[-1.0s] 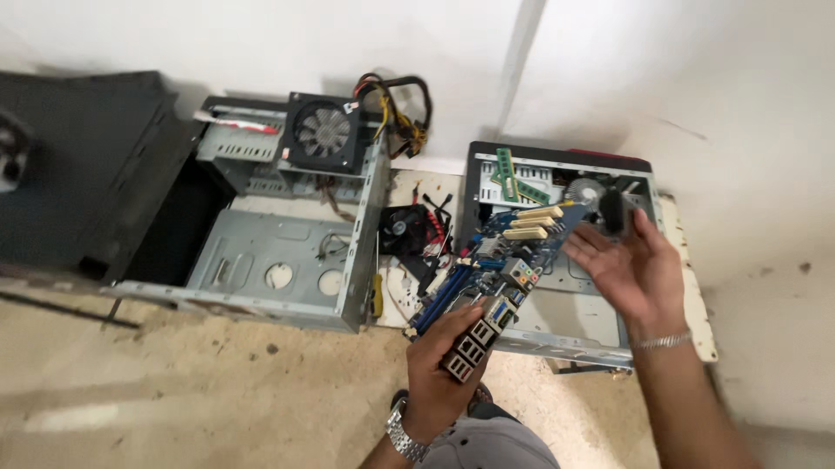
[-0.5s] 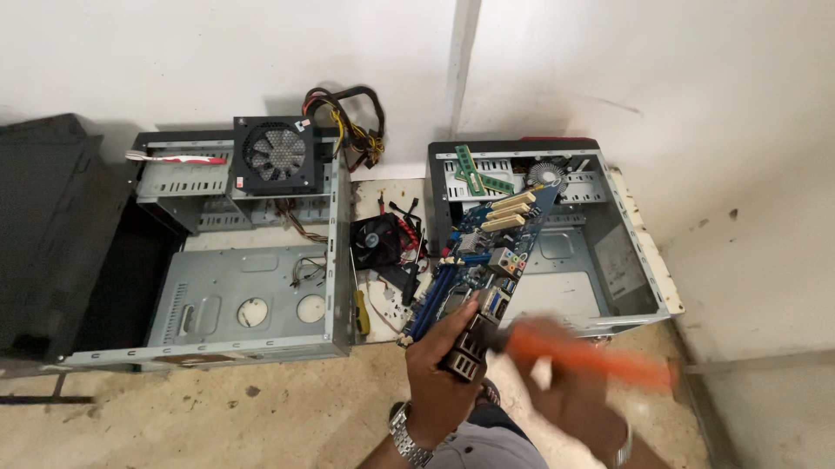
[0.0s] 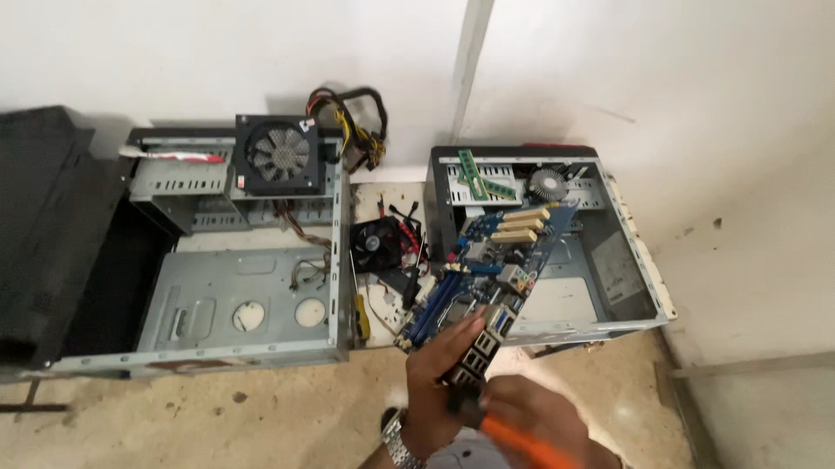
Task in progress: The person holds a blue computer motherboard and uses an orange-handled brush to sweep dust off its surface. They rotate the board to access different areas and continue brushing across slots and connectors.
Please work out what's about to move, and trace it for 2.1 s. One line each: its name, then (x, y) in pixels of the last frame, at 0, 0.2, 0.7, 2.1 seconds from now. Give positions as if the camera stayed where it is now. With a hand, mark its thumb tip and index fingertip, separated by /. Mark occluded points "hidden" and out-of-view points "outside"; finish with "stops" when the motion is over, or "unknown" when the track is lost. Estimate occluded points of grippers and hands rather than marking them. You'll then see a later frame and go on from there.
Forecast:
orange-handled brush: (519, 438) (583, 403) (600, 346) (610, 384)
left hand: (500, 362)/(482, 316) (493, 371)/(478, 320) (495, 378)/(482, 332) (502, 373)/(501, 331)
right hand: (502, 382)/(499, 389) (529, 363)/(525, 351) (539, 328)/(546, 315) (537, 362)/(547, 361)

